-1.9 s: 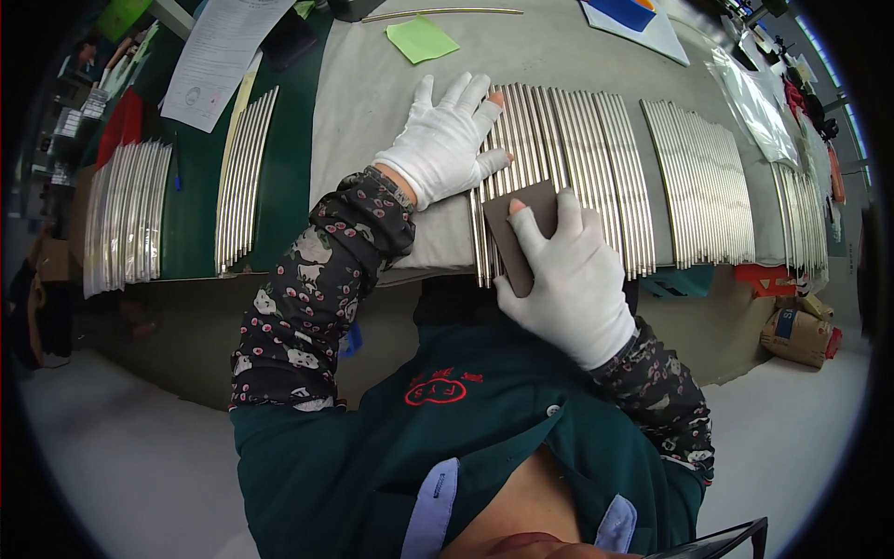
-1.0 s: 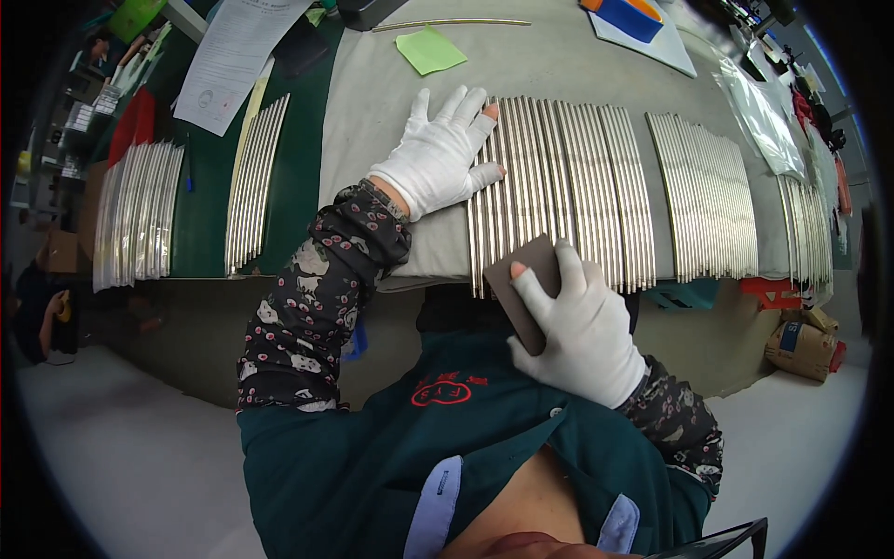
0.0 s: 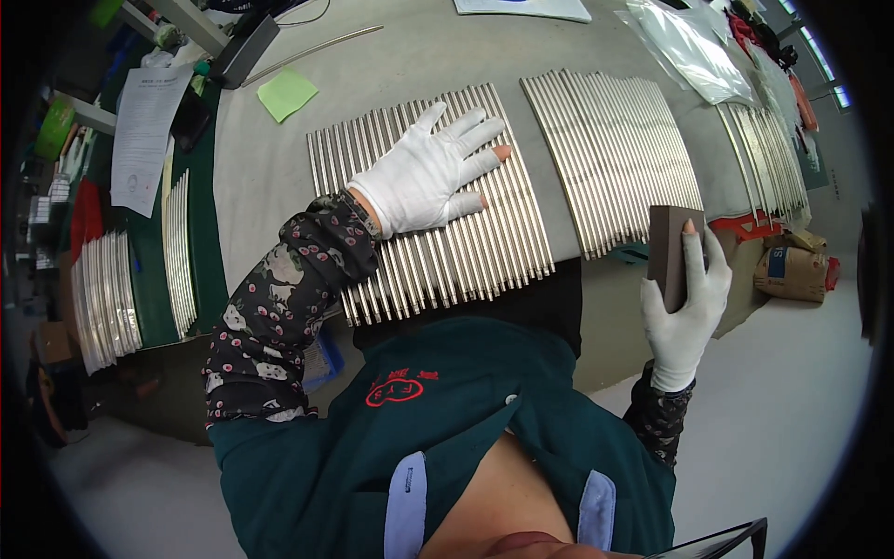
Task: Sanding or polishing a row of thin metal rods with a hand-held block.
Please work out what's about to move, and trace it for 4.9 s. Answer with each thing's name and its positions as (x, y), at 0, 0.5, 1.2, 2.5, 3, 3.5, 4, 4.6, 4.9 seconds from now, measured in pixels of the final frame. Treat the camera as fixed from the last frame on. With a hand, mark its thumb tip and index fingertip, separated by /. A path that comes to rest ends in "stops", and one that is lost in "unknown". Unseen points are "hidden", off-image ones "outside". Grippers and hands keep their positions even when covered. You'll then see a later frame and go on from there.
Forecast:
dark brown sanding block: (675, 256) (662, 236) (654, 237) (567, 280) (519, 289) (509, 263) (559, 295) (536, 287) (538, 290)
left hand: (481, 203)/(501, 149) (449, 212)/(467, 153) (486, 186)/(505, 133) (474, 193)/(492, 134) (476, 194)/(492, 135) stops
right hand: (648, 285)/(689, 223) (641, 265)/(672, 205) (632, 265)/(663, 205) (550, 324)/(567, 252) (501, 323)/(510, 257) (495, 302)/(501, 234) (549, 337)/(557, 268) (524, 322)/(531, 263) (526, 329)/(529, 267)

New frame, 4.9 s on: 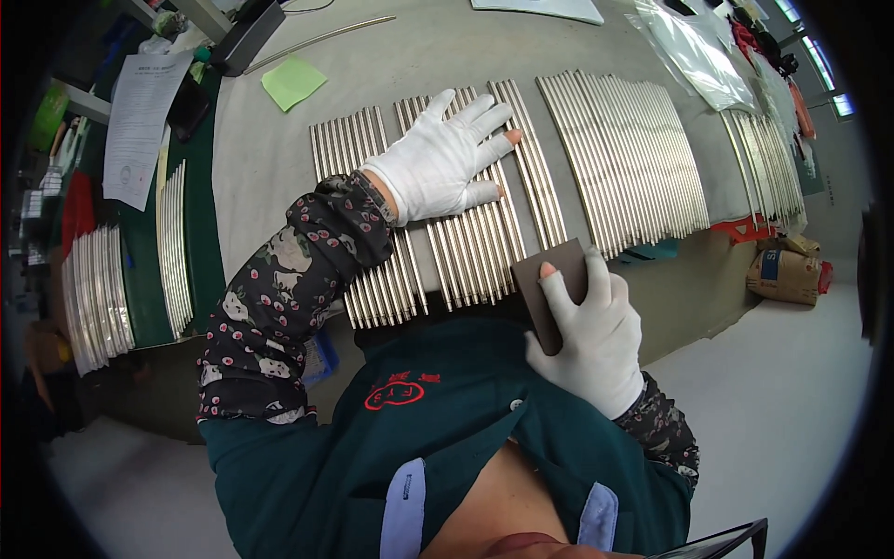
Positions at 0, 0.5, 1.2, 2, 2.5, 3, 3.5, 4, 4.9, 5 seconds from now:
dark brown sanding block: (553, 293) (620, 289) (607, 279) (598, 280) (592, 282) (580, 282) (530, 266) (545, 300) (556, 298) (544, 287)
wide row of thin metal rods: (439, 201) (442, 198) (448, 198) (434, 198) (436, 197) (443, 198) (446, 196) (449, 203) (457, 198) (457, 197)
left hand: (494, 185)/(510, 125) (502, 181)/(522, 124) (532, 177)/(532, 132) (502, 182)/(520, 131) (509, 181)/(526, 129) (504, 184)/(524, 130) (516, 180)/(533, 128) (521, 185)/(539, 132) (488, 165)/(475, 95) (485, 165)/(472, 95)
right hand: (540, 332)/(545, 270) (600, 331)/(621, 265) (592, 320)/(607, 255) (584, 318)/(600, 253) (580, 321)/(596, 255) (570, 324)/(583, 257) (510, 305)/(524, 237) (529, 332)/(541, 276) (544, 340)/(553, 275) (531, 325)/(541, 262)

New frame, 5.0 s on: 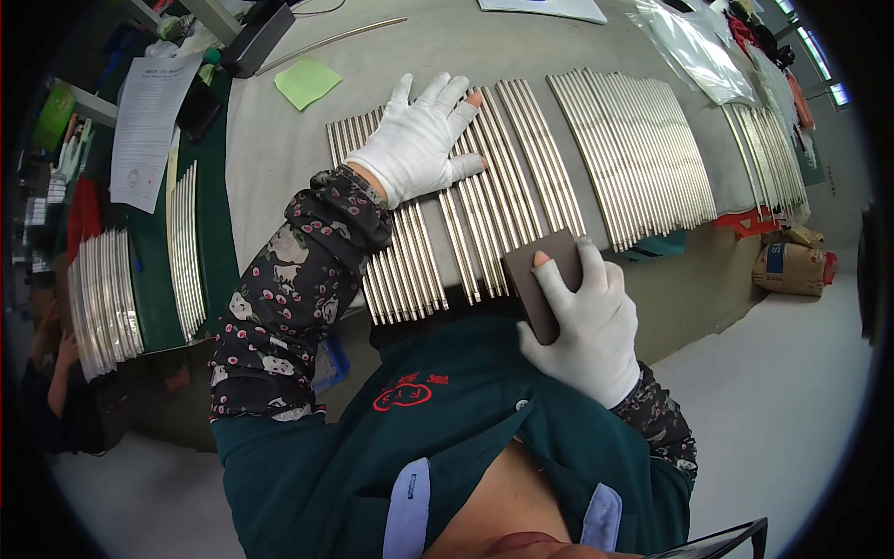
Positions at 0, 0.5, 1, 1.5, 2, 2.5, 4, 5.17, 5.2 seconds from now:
dark brown sanding block: (543, 282) (527, 251) (581, 293) (569, 299) (542, 295) (617, 295) (566, 274) (670, 281) (669, 281)
wide row of thin metal rods: (457, 196) (451, 198) (450, 198) (444, 199) (444, 200) (446, 199) (440, 202) (472, 197) (472, 198)
left hand: (483, 163)/(469, 95) (477, 159)/(466, 95) (471, 157)/(463, 95) (493, 168)/(484, 102) (491, 171)/(483, 103) (496, 169)/(492, 102) (531, 174)/(529, 115) (547, 199)/(570, 143) (540, 201)/(563, 144)
right hand: (531, 321)/(539, 257) (514, 291)/(521, 225) (572, 340)/(580, 270) (557, 346)/(565, 277) (533, 329)/(535, 270) (599, 339)/(615, 275) (549, 311)/(565, 247) (648, 310)/(679, 255) (649, 311)/(679, 256)

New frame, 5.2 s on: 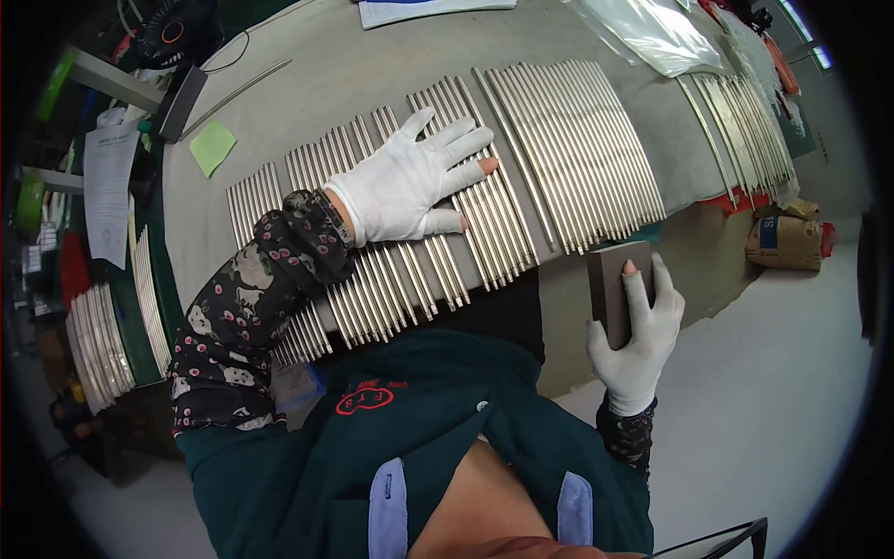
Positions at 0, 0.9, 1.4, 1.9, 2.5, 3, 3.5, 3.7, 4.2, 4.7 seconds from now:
dark brown sanding block: (619, 292) (615, 283) (592, 291) (568, 299) (543, 294) (641, 285) (661, 292) (664, 284) stops
wide row of thin metal rods: (391, 228) (379, 234) (382, 234) (378, 234) (369, 242) (377, 242) (381, 227) (389, 237) (404, 230) (407, 229)
tightly packed row of thin metal rods: (576, 151) (576, 151) (576, 151) (576, 151) (576, 151) (576, 151) (571, 158) (600, 148) stops
left hand: (464, 221)/(487, 154) (424, 126)/(442, 82) (444, 129)/(458, 79) (470, 173)/(480, 109) (458, 174)/(466, 111) (437, 188)/(457, 125) (514, 192)/(540, 134) (481, 173)/(497, 103) (451, 129)/(464, 77) (488, 119)/(500, 71)

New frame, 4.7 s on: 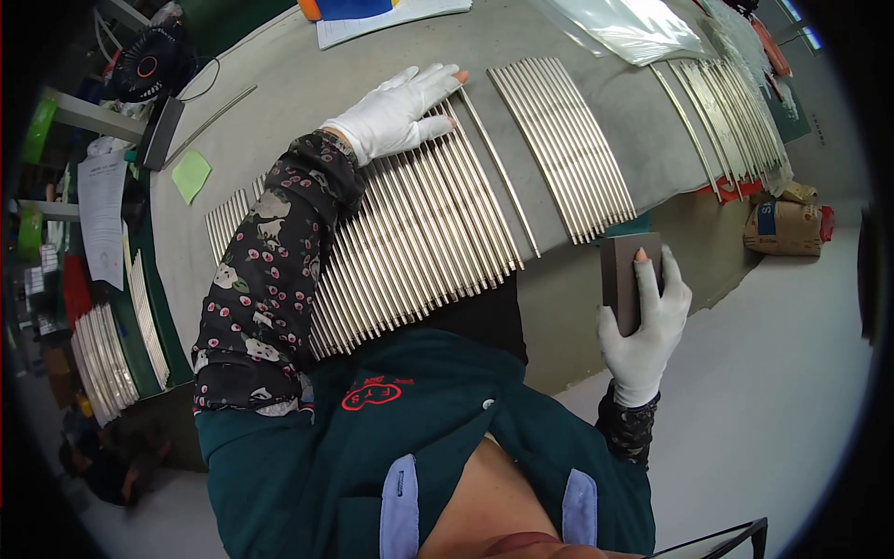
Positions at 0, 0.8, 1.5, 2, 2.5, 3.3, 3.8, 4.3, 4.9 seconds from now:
dark brown sanding block: (631, 282) (523, 246) (512, 228) (649, 283) (644, 287) (612, 285) (649, 286) (653, 283) (646, 280)
wide row of thin metal rods: (377, 238) (369, 243) (370, 241) (377, 233) (374, 230) (377, 222) (379, 217) (394, 229) (390, 232)
tightly packed row of thin metal rods: (563, 147) (563, 147) (563, 147) (563, 147) (563, 147) (563, 147) (557, 158) (530, 164) (527, 166)
left hand: (450, 124)/(462, 74) (455, 138)/(469, 88) (453, 141)/(468, 86) (478, 172)/(493, 107) (472, 216)/(503, 154) unknown
right hand: (608, 312)/(640, 253) (509, 283)/(515, 219) (505, 268)/(511, 206) (629, 315)/(658, 255) (626, 317)/(655, 260) (595, 321)/(621, 261) (627, 318)/(662, 262) (631, 311)/(663, 257) (626, 308)/(656, 252)

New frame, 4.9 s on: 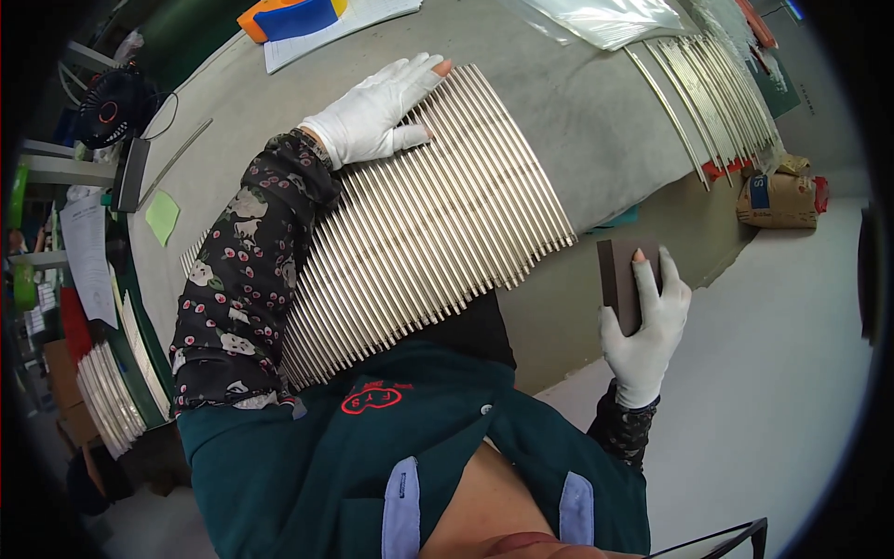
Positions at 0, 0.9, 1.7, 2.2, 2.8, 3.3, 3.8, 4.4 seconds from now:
dark brown sanding block: (629, 284) (614, 282) (621, 272) (626, 265) (626, 268) (634, 276) (627, 283) (588, 236)
wide row of thin metal rods: (360, 252) (373, 242) (379, 240) (381, 241) (379, 241) (382, 232) stops
tightly packed row of thin metal rods: (496, 170) (511, 179) (510, 172) (513, 172) (509, 176) (517, 171) (525, 169) (520, 164)
left hand: (431, 135)/(449, 63) (507, 139)/(518, 92) (465, 115)/(482, 67) (490, 145)/(511, 102) (494, 147)/(515, 103) (515, 124)/(531, 84) (463, 193)/(495, 135) (486, 185)/(510, 128)

